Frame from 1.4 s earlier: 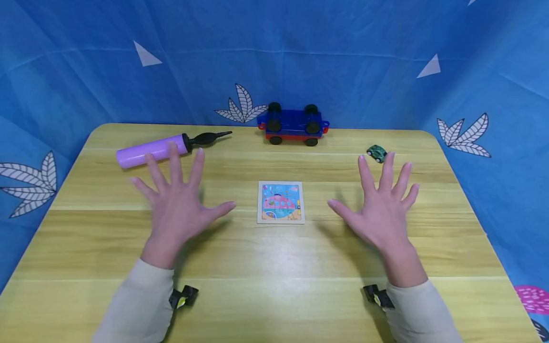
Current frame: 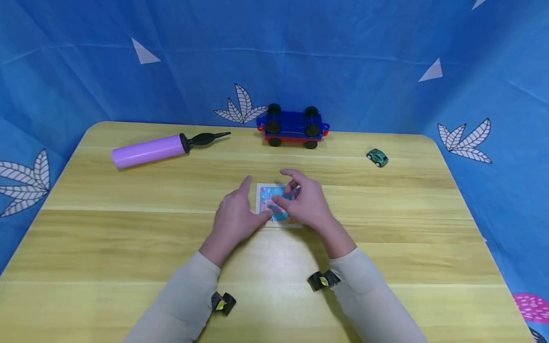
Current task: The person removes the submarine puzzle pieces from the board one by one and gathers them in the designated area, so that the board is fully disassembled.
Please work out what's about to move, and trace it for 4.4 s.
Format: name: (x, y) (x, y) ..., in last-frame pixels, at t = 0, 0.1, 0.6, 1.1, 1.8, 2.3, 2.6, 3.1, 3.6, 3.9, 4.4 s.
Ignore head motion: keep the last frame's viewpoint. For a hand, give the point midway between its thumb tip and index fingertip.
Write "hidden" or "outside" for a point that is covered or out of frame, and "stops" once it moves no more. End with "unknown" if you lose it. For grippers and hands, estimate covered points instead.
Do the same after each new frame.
left hand: (263, 193) (265, 195) (270, 203) stops
right hand: (279, 184) (275, 186) (270, 195) (269, 196) stops

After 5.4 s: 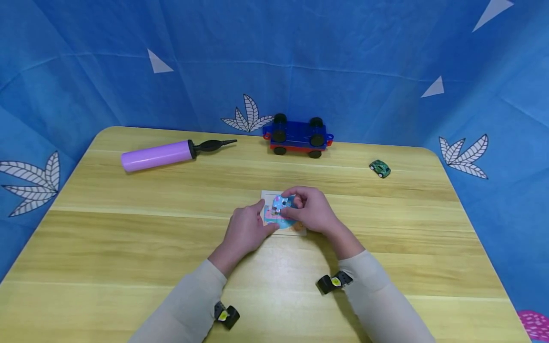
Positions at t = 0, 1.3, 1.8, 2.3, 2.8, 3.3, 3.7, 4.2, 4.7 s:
blue and pink jigsaw piece: (280, 203) (322, 202) stops
right hand: (283, 203) (324, 201) (326, 200) (325, 199) (325, 199) (321, 201) (306, 202) (289, 201) (279, 201)

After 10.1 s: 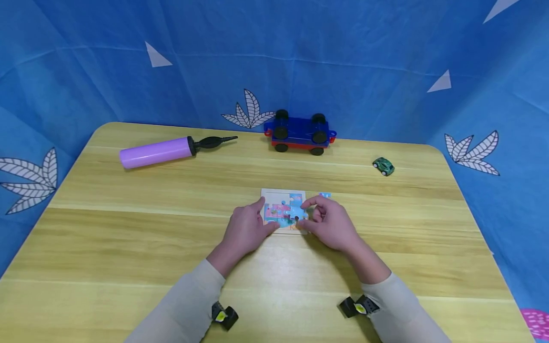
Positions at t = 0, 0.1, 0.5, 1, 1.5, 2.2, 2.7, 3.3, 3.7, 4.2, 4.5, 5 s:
light blue jigsaw edge piece: (297, 212) (299, 213) (316, 217) (335, 217) (346, 207) (343, 198) stops
right hand: (301, 215) (305, 216) (321, 220) (340, 220) (352, 211) (348, 199) (347, 200) (346, 200) (347, 200) (341, 199) (327, 203) (300, 207)

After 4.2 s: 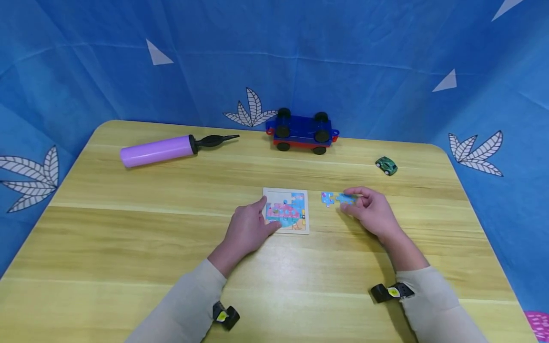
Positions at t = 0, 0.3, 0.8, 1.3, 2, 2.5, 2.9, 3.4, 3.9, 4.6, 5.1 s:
light blue jigsaw corner piece: (298, 197) (298, 197) (298, 197) (297, 200) (297, 201) (298, 202) (294, 202) (294, 204) (294, 207) (294, 207) (299, 212)
right hand: (343, 199) (330, 203) (302, 207) (292, 207) (293, 208) (293, 208) (292, 206) (294, 207) (295, 210) (295, 209) (302, 214)

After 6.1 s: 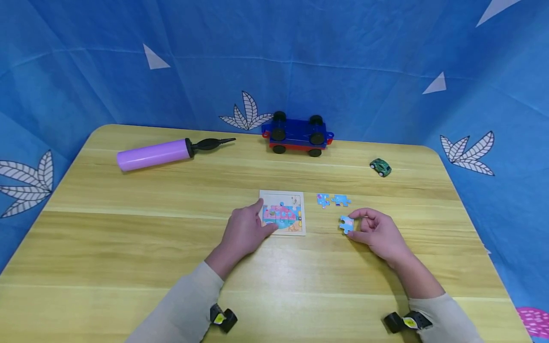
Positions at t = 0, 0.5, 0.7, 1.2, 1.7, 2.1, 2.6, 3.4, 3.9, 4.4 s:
light blue jigsaw corner piece: (347, 225) (369, 218) (368, 213) (362, 205) (360, 203) stops
right hand: (349, 226) (370, 217) (370, 214) (364, 207) (363, 202) (362, 203) (361, 201) (336, 206) (305, 208) (284, 209)

